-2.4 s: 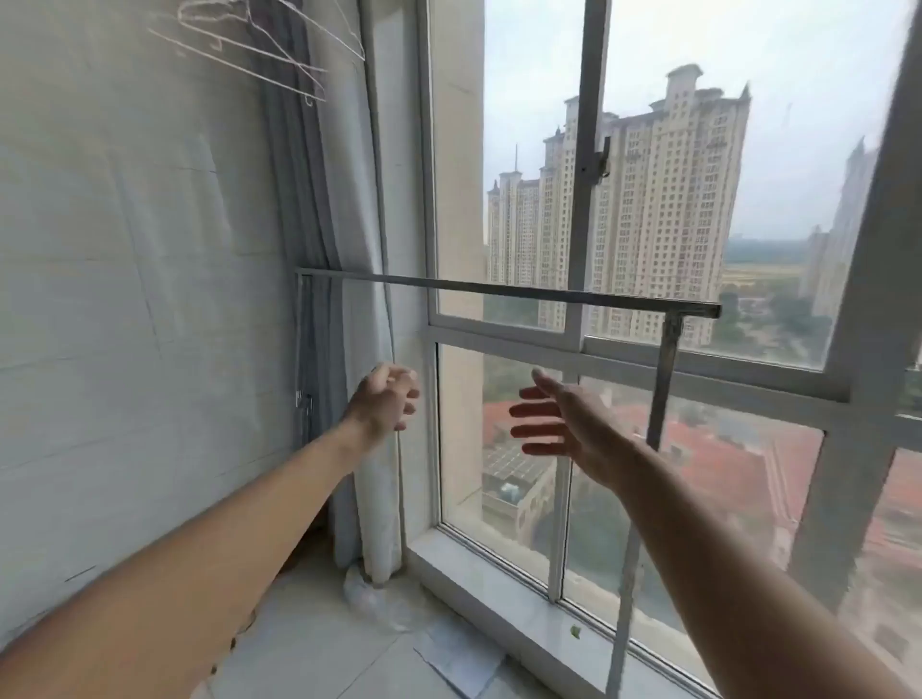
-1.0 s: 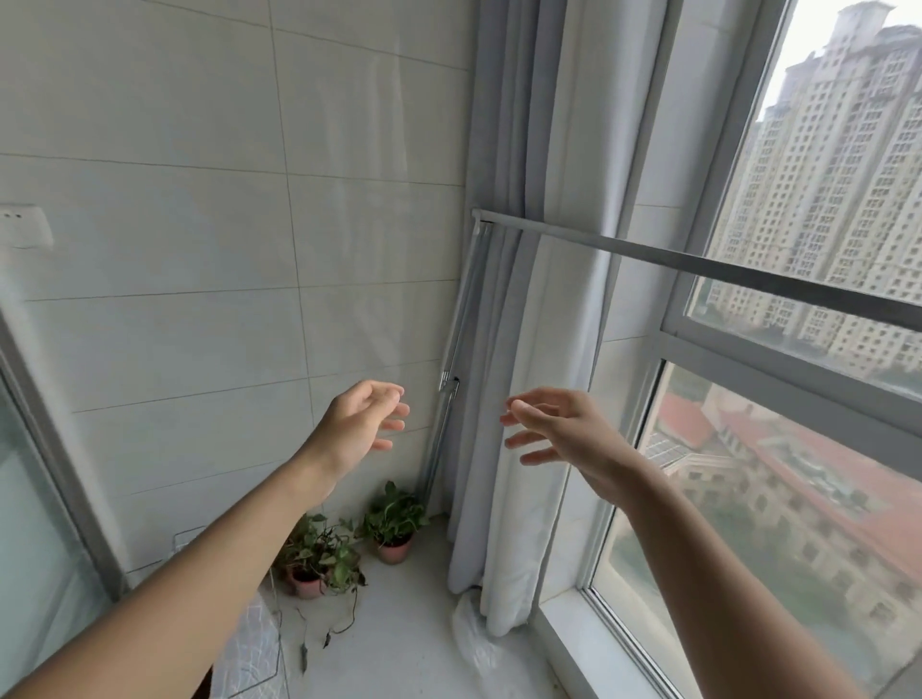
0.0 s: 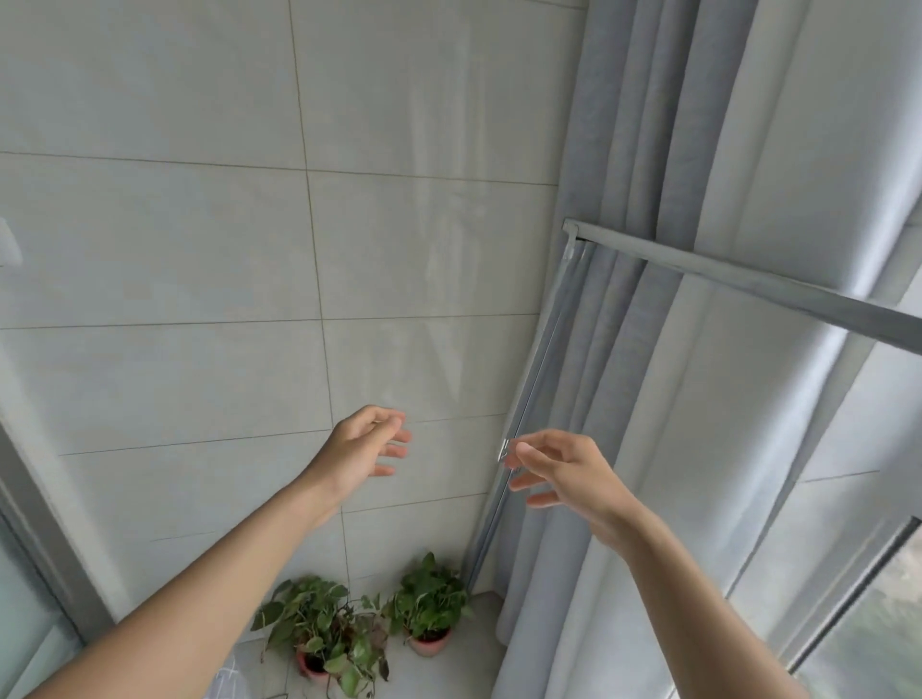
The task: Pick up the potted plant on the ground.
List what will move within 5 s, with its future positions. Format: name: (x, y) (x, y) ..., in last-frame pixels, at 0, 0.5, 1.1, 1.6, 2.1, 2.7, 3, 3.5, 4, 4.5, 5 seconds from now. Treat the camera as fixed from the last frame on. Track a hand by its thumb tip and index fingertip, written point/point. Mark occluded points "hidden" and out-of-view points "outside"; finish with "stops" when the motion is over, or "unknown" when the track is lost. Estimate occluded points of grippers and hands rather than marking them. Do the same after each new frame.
bushy green pothos in red pot: (428, 611) (428, 611) (428, 611) (428, 611) (428, 611) (428, 611) (428, 611) (429, 610) (422, 611) (426, 590) (427, 564)
left hand: (394, 416)/(406, 421) (398, 397)/(407, 401) (408, 447)/(410, 452) (404, 519)/(409, 523) (408, 622)/(417, 626) (419, 655)/(420, 655) (417, 647)/(417, 642) (422, 648)/(415, 635) (416, 651)/(415, 633) (411, 633)/(415, 614) (403, 607)/(406, 584)
right hand: (521, 445)/(510, 447) (488, 413)/(481, 417) (480, 444)/(478, 450) (471, 509)/(469, 513) (461, 603)/(459, 607) (457, 643)/(452, 645) (451, 634)/(448, 638) (456, 630)/(446, 621) (448, 630)/(440, 625) (448, 614)/(448, 606) (452, 581)/(450, 576)

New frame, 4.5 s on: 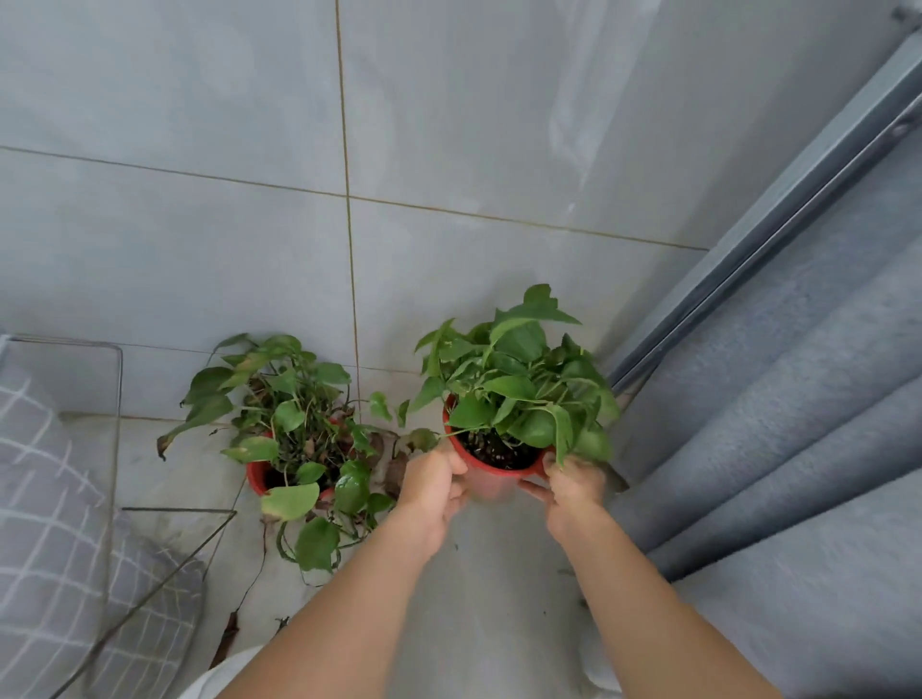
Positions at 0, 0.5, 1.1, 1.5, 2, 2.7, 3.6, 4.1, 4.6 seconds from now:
bushy green pothos in red pot: (504, 411) (534, 345) (533, 328) (533, 324) (527, 318) (527, 320) (500, 292) (499, 256) outside
left hand: (463, 481)/(476, 449) (461, 421)/(476, 372) (477, 390)/(474, 347) (474, 371)/(466, 340) (465, 370)/(457, 367) (446, 367)/(472, 371) (435, 359)/(483, 364) (465, 358)/(491, 340) outside
right hand: (542, 466)/(542, 454) (588, 398)/(590, 386) (594, 375)/(586, 367) (595, 361)/(584, 357) (596, 359)/(582, 358) (604, 358)/(586, 353) (548, 366)/(488, 366) (566, 345)/(523, 329) outside

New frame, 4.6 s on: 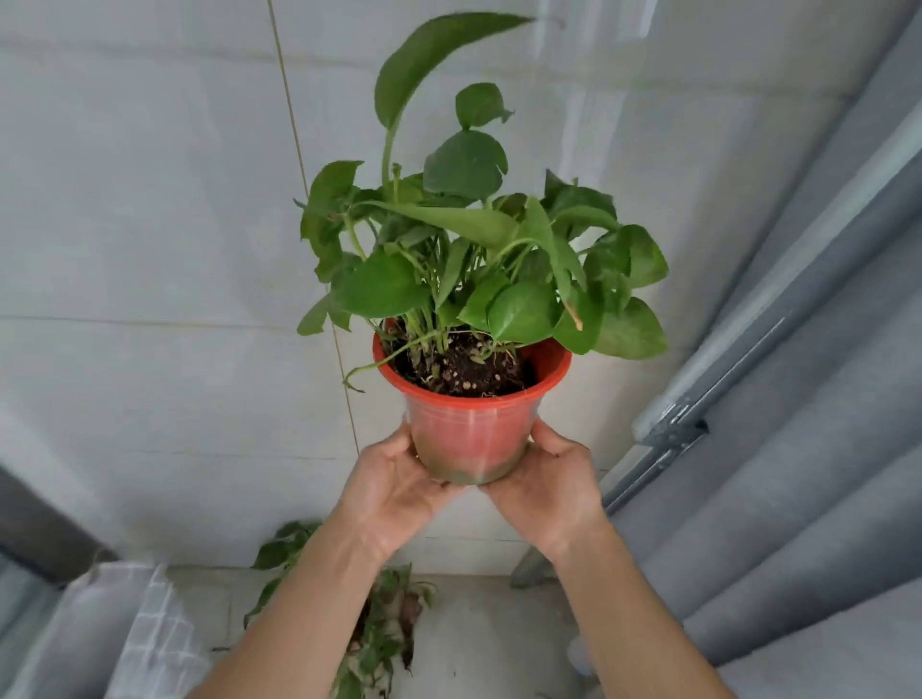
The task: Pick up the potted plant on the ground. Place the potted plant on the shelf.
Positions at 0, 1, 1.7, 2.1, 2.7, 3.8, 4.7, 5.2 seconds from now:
left hand: (428, 429)/(453, 410) outside unknown
right hand: (525, 423)/(483, 409) outside unknown

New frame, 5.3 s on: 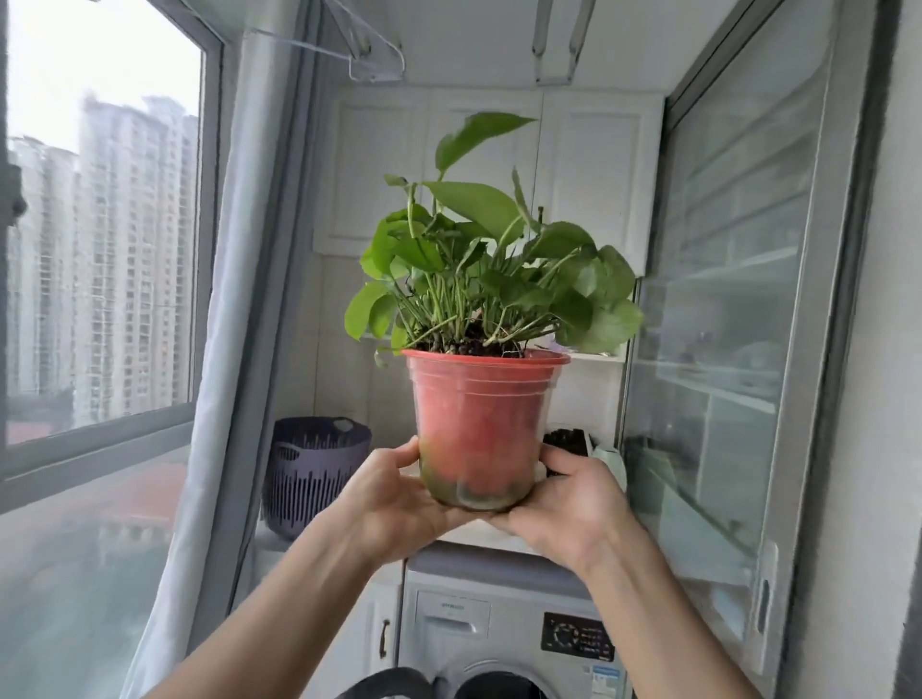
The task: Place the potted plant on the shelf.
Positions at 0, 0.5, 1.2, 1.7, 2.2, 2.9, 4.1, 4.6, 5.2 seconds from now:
bushy green pothos in red pot: (483, 343) (468, 359) (520, 341) (468, 320) (413, 305) (414, 296) (451, 296) (445, 298) (441, 301)
left hand: (439, 439)/(486, 467) (439, 428)/(473, 448) (495, 388)/(517, 407) (447, 362)/(466, 377) (395, 346)/(415, 361) (393, 330)/(412, 349) (430, 318)/(439, 332) (430, 318)/(433, 329) (433, 318)/(434, 319)
right hand: (523, 447)/(478, 446) (495, 429)/(462, 435) (534, 392)/(512, 387) (484, 367)/(464, 366) (433, 348)/(413, 353) (429, 337)/(411, 339) (446, 323)/(451, 317) (439, 322)/(450, 315) (431, 323)/(444, 320)

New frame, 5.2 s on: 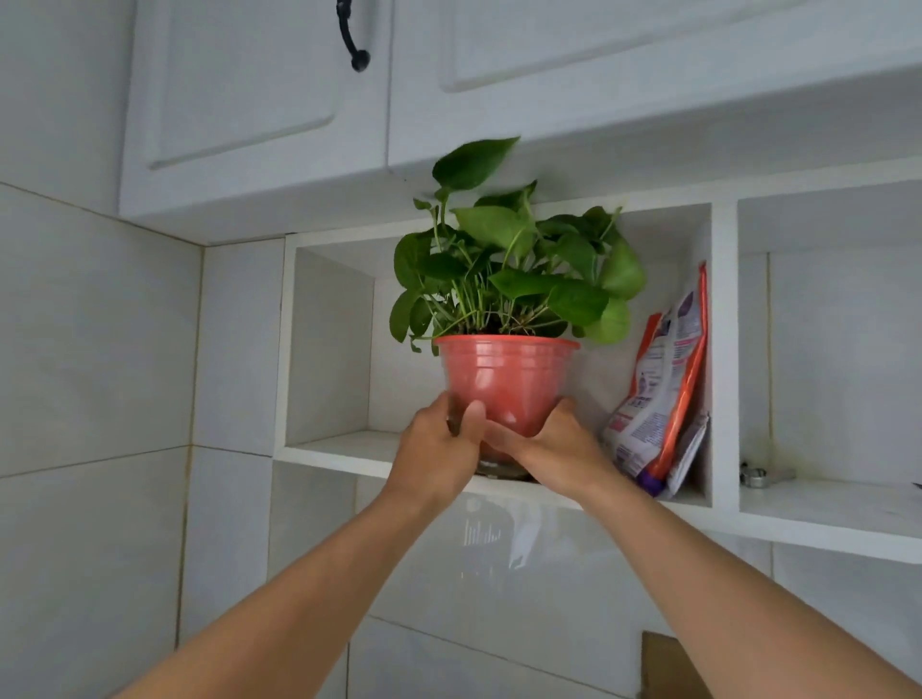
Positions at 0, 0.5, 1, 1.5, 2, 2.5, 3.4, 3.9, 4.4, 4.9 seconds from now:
bushy green pothos in red pot: (506, 331) (501, 334) (483, 338) (445, 341) (424, 342) (390, 340) (389, 342) (397, 344) (397, 344) hidden
left hand: (479, 400)/(485, 400) (552, 414)/(447, 394) (519, 415)/(435, 392) (478, 410)/(404, 392) (453, 409)/(379, 391) (420, 405)/(351, 390) (414, 410)/(344, 394) (406, 468)/(381, 423) (270, 574)/(275, 522) unknown
right hand: (471, 422)/(524, 401) (494, 490)/(536, 398) (491, 487)/(537, 385) (488, 493)/(511, 409) (489, 495)/(511, 431) (485, 495)/(514, 473) (486, 495)/(510, 459) (494, 479)/(527, 456) (418, 508)/(414, 472) unknown

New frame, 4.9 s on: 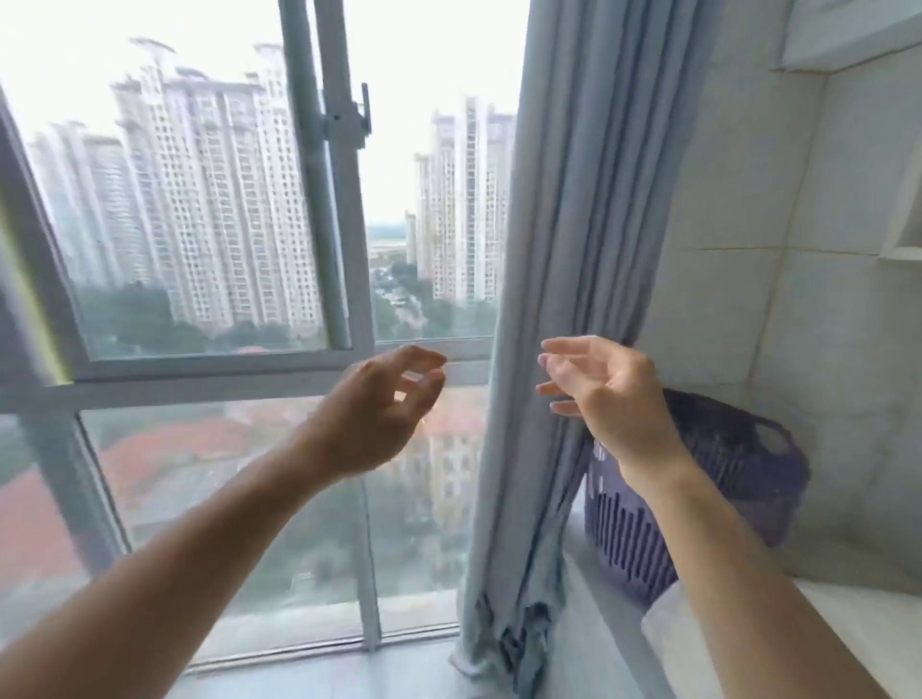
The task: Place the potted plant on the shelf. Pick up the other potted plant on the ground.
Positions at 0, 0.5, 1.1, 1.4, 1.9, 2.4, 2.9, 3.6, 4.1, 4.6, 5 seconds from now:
left hand: (440, 376)/(448, 366) outside outside outside outside unknown
right hand: (554, 361)/(543, 350) outside outside outside outside outside outside unknown

